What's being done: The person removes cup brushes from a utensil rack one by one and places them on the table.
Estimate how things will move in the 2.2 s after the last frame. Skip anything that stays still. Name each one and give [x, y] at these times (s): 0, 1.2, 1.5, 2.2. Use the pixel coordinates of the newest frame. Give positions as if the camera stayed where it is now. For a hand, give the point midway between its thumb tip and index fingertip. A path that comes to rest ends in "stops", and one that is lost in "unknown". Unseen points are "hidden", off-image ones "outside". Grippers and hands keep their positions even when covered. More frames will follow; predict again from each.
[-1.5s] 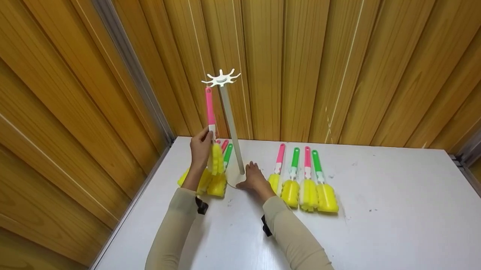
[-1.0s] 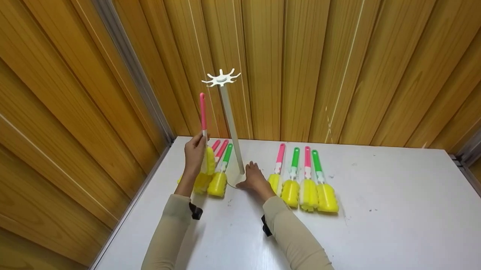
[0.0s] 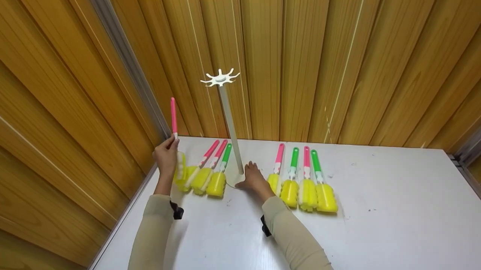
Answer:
pink-handled yellow sponge cup brush: [177, 140] [178, 154] [185, 157] [189, 163]
left hand: [179, 139] [182, 162] [189, 161] [195, 166]

